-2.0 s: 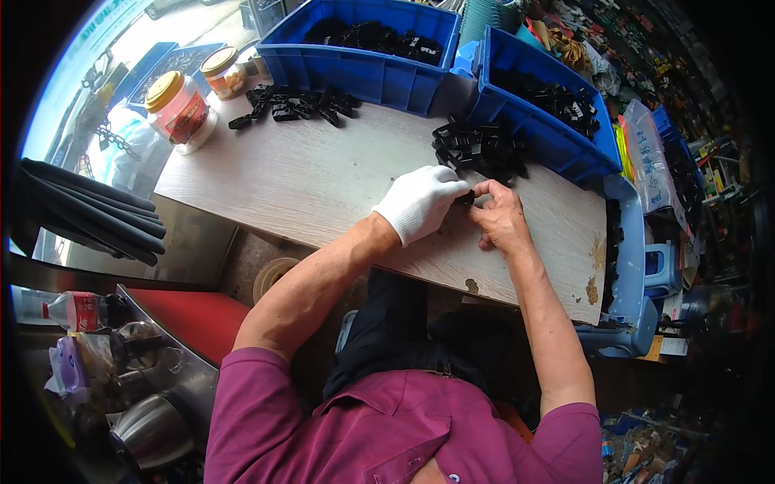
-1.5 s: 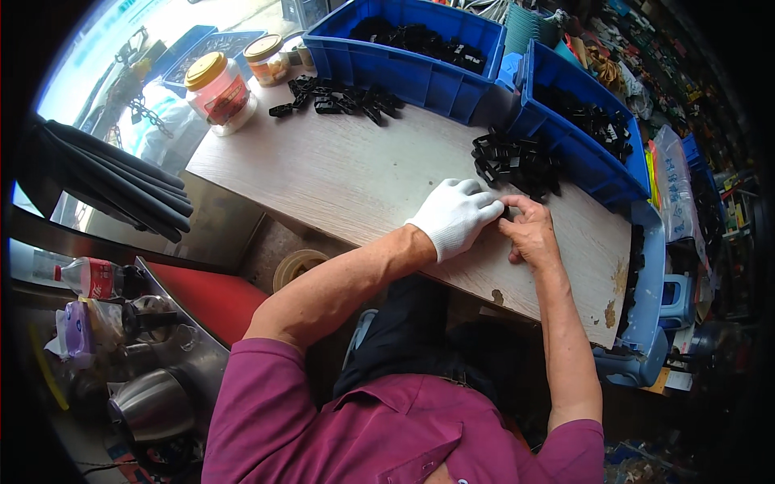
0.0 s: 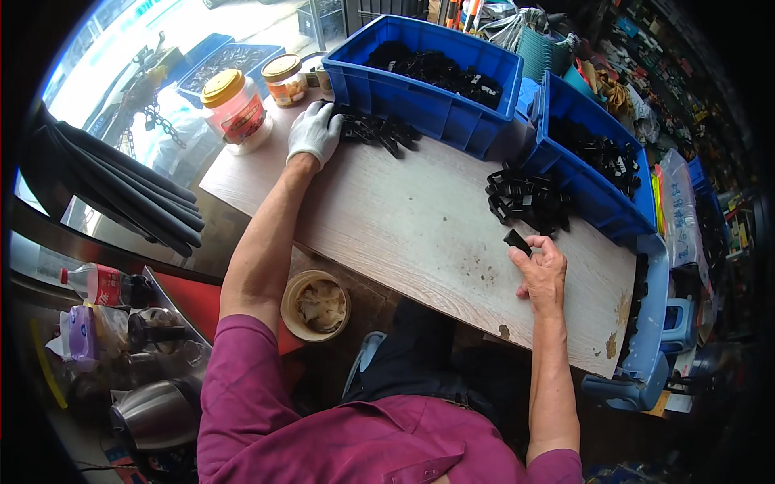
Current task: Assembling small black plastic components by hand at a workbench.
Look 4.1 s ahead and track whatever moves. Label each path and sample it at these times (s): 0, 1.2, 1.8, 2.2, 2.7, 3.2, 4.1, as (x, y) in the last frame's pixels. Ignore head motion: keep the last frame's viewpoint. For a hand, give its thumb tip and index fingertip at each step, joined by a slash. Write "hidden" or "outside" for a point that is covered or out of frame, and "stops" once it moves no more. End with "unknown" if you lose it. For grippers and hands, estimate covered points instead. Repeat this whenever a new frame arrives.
black plastic clip: (517, 242) (539, 250) hidden hidden hidden hidden hidden
black plastic insert: hidden (417, 194) (467, 221) (471, 224) (471, 227) (535, 255) hidden
black plastic clip: hidden hidden hidden (545, 224) (540, 258) (541, 262) (550, 273)
left hand: (340, 114)/(332, 102) (408, 188)/(405, 185) (452, 226)/(462, 217) (458, 229)/(469, 218) (458, 233)/(469, 218) (522, 254)/(534, 243) (527, 275)/(544, 266)
right hand: (512, 249)/(522, 246) (539, 257)/(542, 254) (575, 248)/(581, 252) (536, 228)/(550, 227) (552, 254)/(554, 247) (536, 271)/(540, 258) (539, 279)/(539, 263)

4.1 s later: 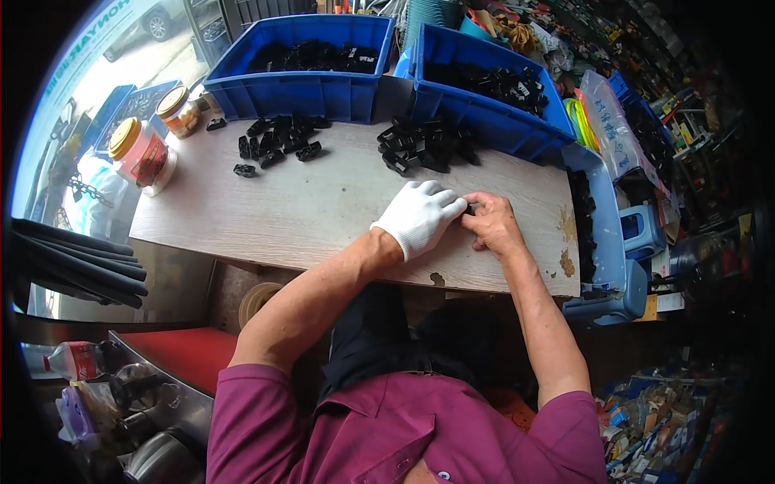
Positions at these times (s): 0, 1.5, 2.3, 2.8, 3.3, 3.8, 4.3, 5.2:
black plastic insert: hidden (369, 172) (416, 191) hidden hidden hidden hidden hidden
black plastic clip: hidden (475, 156) (454, 197) (459, 215) (464, 213) (543, 199) hidden hidden
black plastic insert: (245, 171) (245, 171) (245, 171) (245, 171) (245, 171) (269, 179) (357, 187) hidden
black plastic clip: hidden hidden (466, 155) (466, 155) (466, 155) (466, 155) (466, 155) (459, 185)
left hand: (444, 218)/(459, 204) (358, 179)/(364, 168) (404, 199)/(413, 182) (437, 216)/(455, 208) (437, 221)/(451, 203) (256, 190)/(266, 169) (343, 194)/(353, 184) (381, 208)/(388, 183)
right hand: (461, 219)/(457, 205) (464, 155)/(471, 155) (454, 208)/(459, 196) (447, 220)/(448, 209) (456, 221)/(456, 208) (543, 205)/(545, 208) (514, 186)/(522, 174) (461, 181)/(467, 190)

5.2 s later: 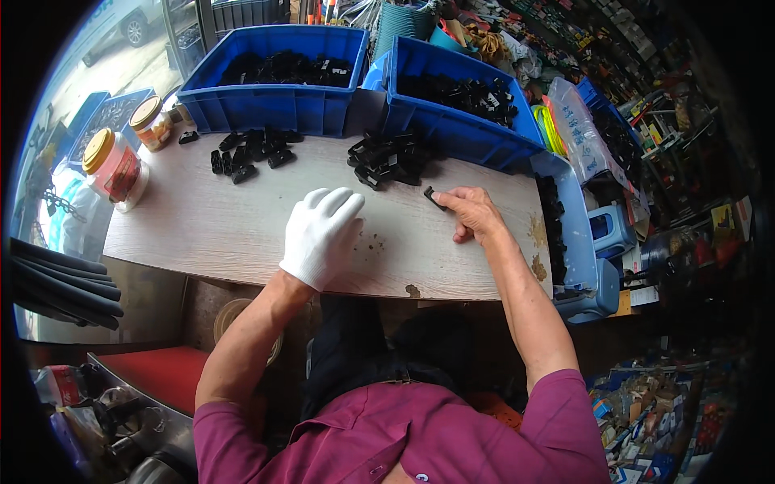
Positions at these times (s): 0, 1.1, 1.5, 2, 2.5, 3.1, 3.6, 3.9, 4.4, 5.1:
black plastic clip: (434, 197) (420, 209) (421, 221) (430, 222) (420, 215) (532, 197) hidden hidden hidden hidden
black plastic insert: (281, 159) (281, 159) (281, 159) (281, 159) (297, 167) (316, 178) (321, 172) (325, 172) (366, 194) hidden
black plastic clip: hidden hidden hidden hidden hidden hidden hidden (406, 167) (405, 213) (422, 218)
left hand: (357, 223)/(364, 198) (340, 212)/(346, 196) (402, 223)/(417, 210) (408, 233)/(423, 218) (283, 161)/(282, 153) (309, 174)/(304, 170) (310, 174)/(306, 171) (319, 179)/(321, 168) (357, 204)/(364, 185) (401, 226)/(417, 215)
right hand: (435, 194)/(440, 202) (420, 222)/(426, 208) (416, 229)/(417, 217) (423, 231)/(420, 221) (419, 225)/(426, 216) (523, 194)/(524, 198) (407, 182)/(415, 159) (394, 177)/(400, 160) (406, 225)/(409, 214) (421, 230)/(410, 215)

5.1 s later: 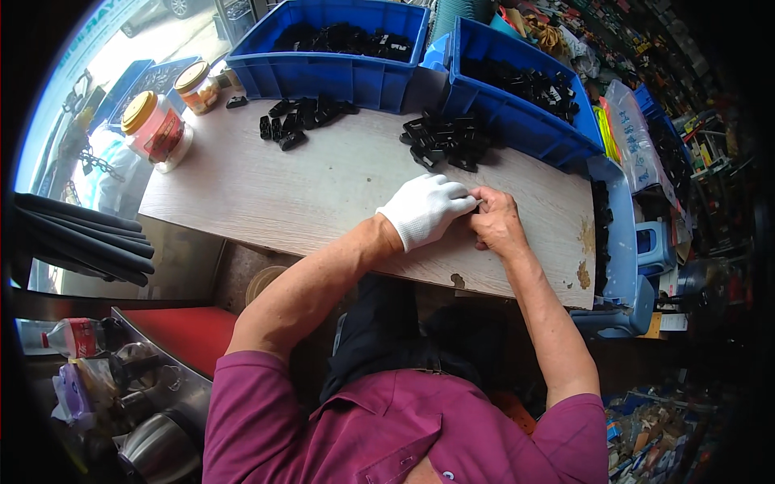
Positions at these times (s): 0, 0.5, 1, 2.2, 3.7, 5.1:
black plastic clip: (476, 207) (463, 204) (494, 198) hidden hidden hidden
black plastic insert: hidden hidden (322, 144) (372, 154) (383, 169) (453, 192)
black plastic clip: hidden hidden hidden hidden (472, 158) (467, 206)
left hand: (454, 212)/(471, 203) (433, 199)/(447, 183) (312, 150)/(321, 135) (369, 156)/(371, 146) (375, 172)/(377, 165) (438, 197)/(451, 186)
right hand: (473, 219)/(463, 202) (464, 215)/(465, 203) (493, 207)/(496, 203) (476, 149)/(481, 157) (487, 149)/(486, 156) (467, 221)/(473, 214)

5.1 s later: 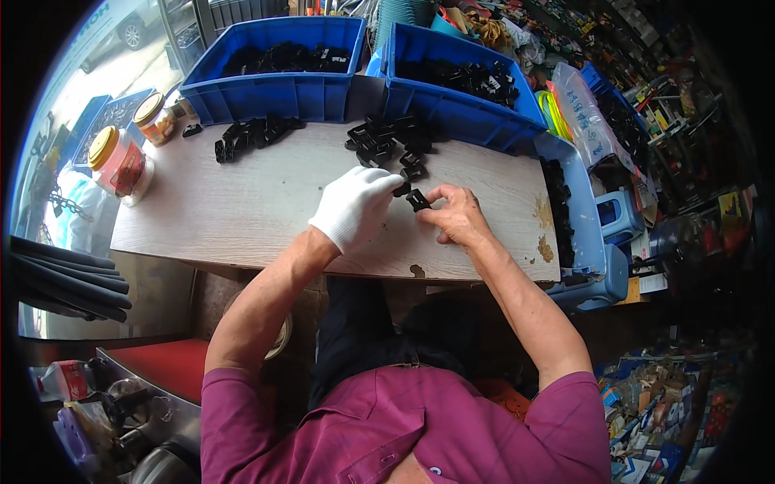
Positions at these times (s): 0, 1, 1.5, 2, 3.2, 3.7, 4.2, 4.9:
black plastic clip: (418, 201) (436, 207) (422, 207) (479, 203) hidden hidden hidden hidden
black plastic insert: hidden hidden hidden hidden hidden (311, 144) (328, 146) (323, 149)
black plastic clip: (414, 172) (414, 172) (414, 172) (414, 172) (414, 172) (451, 177) (448, 191) (431, 208)
left hand: (387, 196)/(398, 183) (410, 213)/(427, 205) (403, 216)/(416, 205) (368, 170)/(347, 129) (284, 139)/(286, 132) (301, 143)/(308, 135) (322, 157)/(328, 132) (410, 194)/(411, 180)
right hand: (420, 215)/(426, 208) (426, 218)/(422, 208) (414, 219)/(411, 206) (478, 209)/(483, 209) (470, 194)/(475, 182) (452, 187)/(453, 166) (446, 190)/(452, 195) (435, 191)/(439, 200)

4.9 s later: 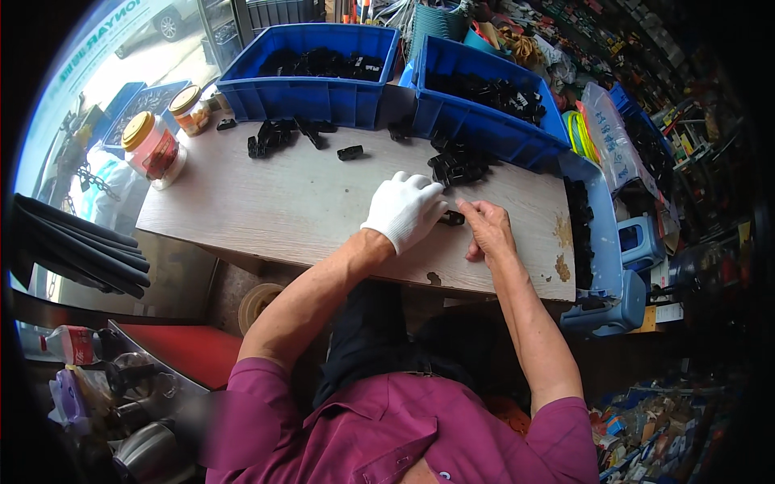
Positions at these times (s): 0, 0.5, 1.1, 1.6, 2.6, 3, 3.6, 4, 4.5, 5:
black plastic insert: (350, 152) (376, 163) hidden hidden hidden hidden hidden hidden hidden hidden
black plastic clip: (451, 218) (447, 210) (464, 217) (461, 219) (460, 211) (469, 210) hidden hidden hidden hidden
black plastic clip: hidden hidden hidden hidden (419, 161) (403, 180) (427, 204) stops
black plastic insert: hidden hidden hidden hidden hidden hidden hidden hidden (356, 158) (372, 167)
left hand: (432, 202)/(434, 189) (365, 170)/(370, 156) (441, 222)/(456, 214) (440, 227)/(451, 218) (401, 178)/(417, 162) (402, 191)/(404, 172) (308, 147)/(312, 136) (334, 150)/(336, 145) (346, 158)/(341, 157) (363, 171)/(368, 159)
right hand: (457, 201)/(460, 212) (443, 222)/(448, 209) (454, 228)/(449, 214) (452, 231)/(449, 213) (450, 219)/(459, 213) (461, 216)/(467, 213) (566, 218)/(565, 222) (512, 212)/(515, 213) (430, 216)/(445, 206) (429, 218)/(437, 213)

